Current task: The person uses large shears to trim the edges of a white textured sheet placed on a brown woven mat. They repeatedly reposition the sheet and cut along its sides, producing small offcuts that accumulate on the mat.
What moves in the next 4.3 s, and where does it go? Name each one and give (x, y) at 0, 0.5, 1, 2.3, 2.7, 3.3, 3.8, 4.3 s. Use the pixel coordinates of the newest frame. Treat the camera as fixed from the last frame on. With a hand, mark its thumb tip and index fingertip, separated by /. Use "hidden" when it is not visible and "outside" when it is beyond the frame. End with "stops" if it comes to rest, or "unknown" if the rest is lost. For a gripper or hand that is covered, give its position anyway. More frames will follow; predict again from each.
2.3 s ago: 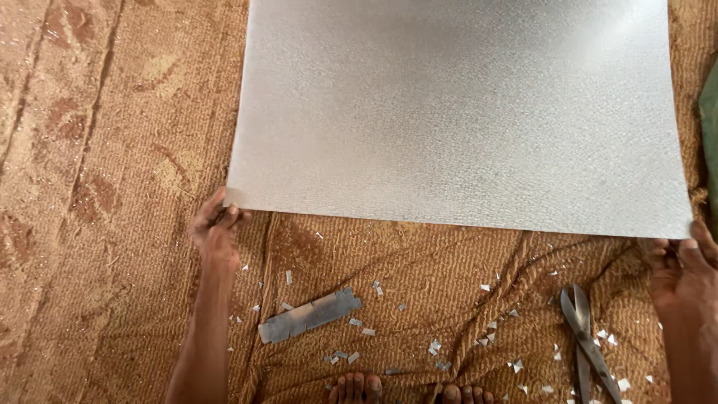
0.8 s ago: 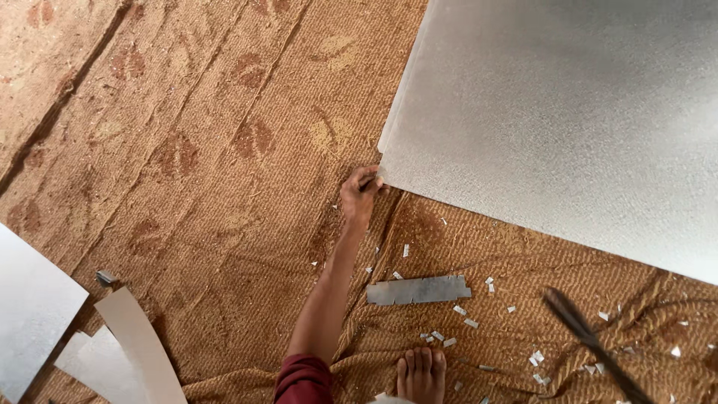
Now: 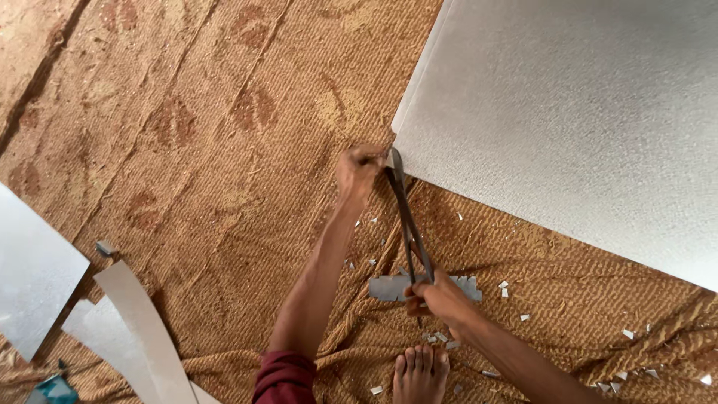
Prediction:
large silver-white textured sheet: (589, 101) (592, 100) (597, 107) (697, 110) (678, 115) (683, 154) (675, 168) (656, 171)
large metal shears: (409, 224) (408, 215) (416, 216) outside stops
notched gray metal template strip: (424, 288) (424, 288) (424, 288) (450, 283) (581, 343) outside outside outside
left hand: (379, 156)/(382, 148) (379, 158)/(376, 148) (377, 160)/(379, 152) (447, 278)/(465, 266) (583, 363)/(602, 335) outside outside outside
right hand: (416, 286)/(424, 263) (413, 273)/(424, 256) (417, 258)/(414, 265) outside outside outside outside outside

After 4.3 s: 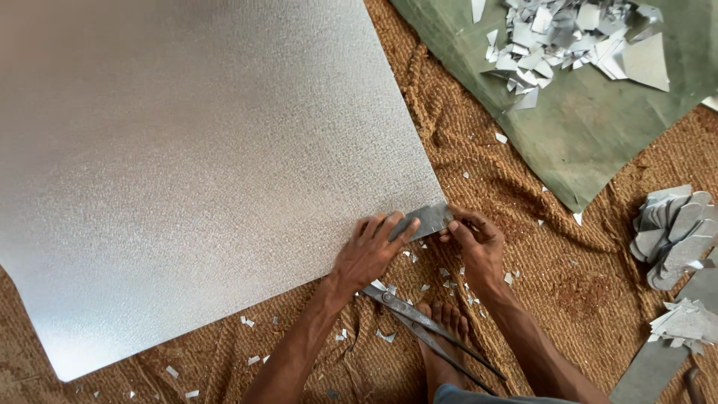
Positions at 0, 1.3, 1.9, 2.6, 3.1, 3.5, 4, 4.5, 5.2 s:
large silver-white textured sheet: (191, 151) (175, 135) (171, 146) (161, 140) (159, 134) (163, 142) (156, 141) (158, 135) (160, 134)
large metal shears: (426, 328) (426, 328) (425, 313) (444, 260) (435, 247) (436, 252) (434, 245) (433, 246) (431, 253)
notched gray metal template strip: (408, 227) (406, 208) (409, 207) (374, 222) (358, 204) stops
left hand: (393, 244)/(416, 223) (403, 209)/(428, 192) (382, 223)/(430, 198) (381, 225)/(414, 209) (367, 216)/(395, 198) (374, 217)/(397, 199) (377, 216)/(399, 199) (375, 215)/(398, 199) (370, 215)/(392, 197)
right hand: (454, 224)/(452, 208) (466, 190)/(462, 170) (492, 362)/(499, 359) (452, 337)/(449, 333) (385, 355)/(374, 342) (388, 356)/(374, 343) (389, 356)/(378, 343) (456, 308)/(457, 323) (459, 344)/(449, 297)

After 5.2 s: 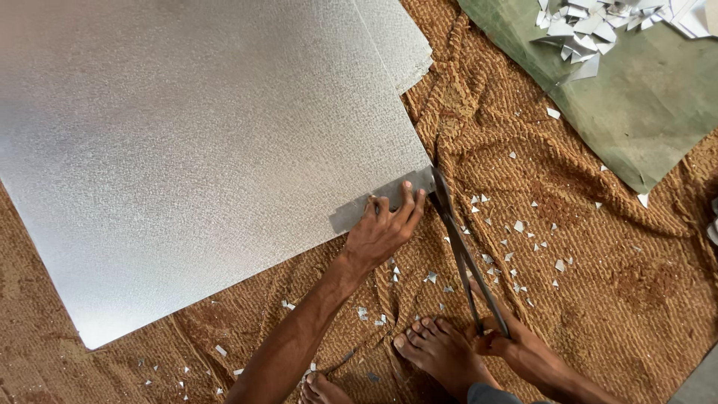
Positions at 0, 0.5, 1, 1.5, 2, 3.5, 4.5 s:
large silver-white textured sheet: (193, 135) (195, 142) (196, 142) (199, 143) (198, 142) (208, 131) (215, 143)
large metal shears: (461, 249) (456, 245) (457, 245) (450, 243) (450, 241) (450, 243) (439, 233)
notched gray metal template strip: (383, 201) (382, 202) (383, 202) (385, 197) (385, 196) (394, 167) (395, 165)
left hand: (396, 211)/(419, 192) (398, 211)/(418, 192) (400, 210)/(415, 192) (399, 205)/(413, 189) (401, 205)/(410, 188) (390, 182)/(389, 183) (393, 183)/(386, 183)
right hand: (491, 345)/(480, 295) (474, 330)/(477, 288) (478, 327)/(475, 319) (482, 330)/(468, 288) (482, 337)/(473, 291) (490, 339)/(468, 290) (469, 321)/(460, 300)

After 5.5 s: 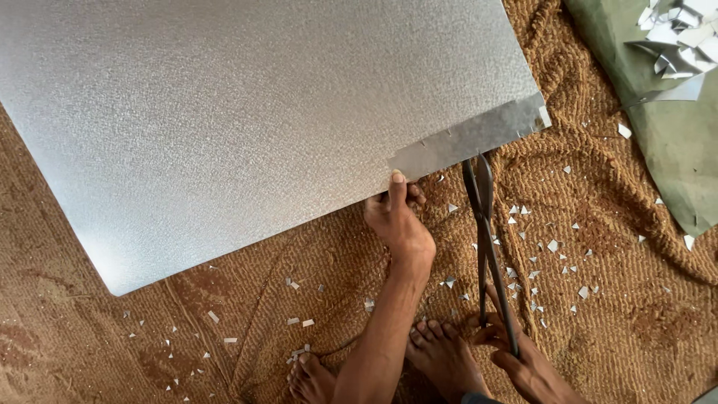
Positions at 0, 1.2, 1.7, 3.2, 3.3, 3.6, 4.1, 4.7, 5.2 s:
large silver-white textured sheet: (258, 95) (267, 101) (261, 103) (261, 103) (261, 104) (275, 80) (287, 78) (282, 81) (255, 90)
large metal shears: (488, 247) (451, 235) (451, 235) (451, 228) (450, 228) (465, 199) (461, 178) (459, 186) (508, 235)
notched gray metal template strip: (468, 138) (468, 133) (464, 136) (339, 100) stops
left hand: (398, 175)/(398, 180) (400, 178)/(391, 181) (405, 163)/(391, 185) (395, 177)/(394, 184) (398, 176)/(396, 182) (433, 138)/(430, 140) (444, 124)/(455, 122) (438, 135)/(444, 140) (429, 158)/(429, 172)
right hand: (494, 344)/(488, 295) (468, 334)/(455, 286) (470, 339)/(459, 284) (459, 336)/(452, 293) (459, 331)/(455, 306) (451, 314)/(443, 261) (414, 285)/(426, 244) (422, 290)/(421, 279) (490, 344)/(495, 285)

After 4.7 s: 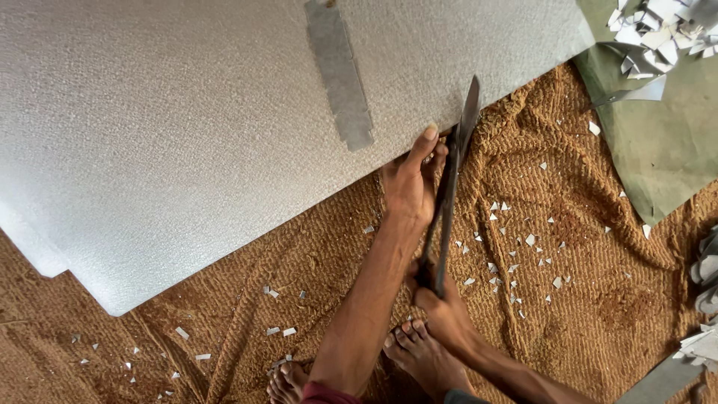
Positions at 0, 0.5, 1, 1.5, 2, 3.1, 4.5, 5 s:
large silver-white textured sheet: (264, 79) (235, 88) (242, 79) (247, 87) (255, 90) (165, 142) (225, 173) (224, 168)
large metal shears: (449, 189) (498, 236) (475, 198) (474, 191) (470, 188) (478, 274) (434, 223) (431, 233)
left hand: (433, 139)/(436, 142) (425, 162)/(424, 176) (457, 139)/(441, 144) (457, 139)/(453, 133) (457, 141)/(455, 143) (297, 241)/(299, 245) (333, 275)/(331, 277) (332, 275)/(334, 276)
right hand: (417, 295)/(413, 284) (487, 346)/(485, 285) (453, 311)/(456, 252) (438, 307)/(444, 251) (423, 295)/(420, 258) (525, 354)/(502, 321) (512, 221)/(485, 197) (517, 253)/(511, 246)

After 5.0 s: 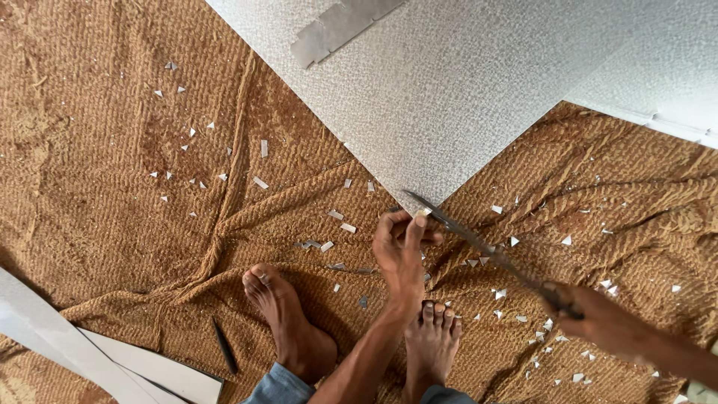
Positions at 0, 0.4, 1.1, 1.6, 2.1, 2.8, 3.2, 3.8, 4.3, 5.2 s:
large silver-white textured sheet: (443, 39) (435, 40) (439, 55) (437, 61) (436, 61) (434, 45) (436, 45) (442, 62) stops
large metal shears: (488, 251) (462, 272) (488, 277) (473, 265) (467, 261) (465, 266) (464, 269) (464, 277) stops
left hand: (416, 214)/(414, 216) (416, 220)/(422, 229) (407, 243)/(409, 234) (404, 248)/(406, 233) (412, 247)/(410, 231) (391, 214)/(384, 215) (409, 222)/(404, 226) (373, 234)/(387, 228) (392, 234)/(395, 226) (389, 235)/(394, 223)
right hand: (552, 327)/(550, 317) (485, 355)/(482, 348) (539, 344)/(534, 327) (529, 342)/(524, 292) (525, 337)/(527, 327) (517, 341)/(509, 335) (516, 345)/(505, 341) (509, 350)/(504, 325) (507, 353)/(502, 325) (503, 361)/(505, 348)

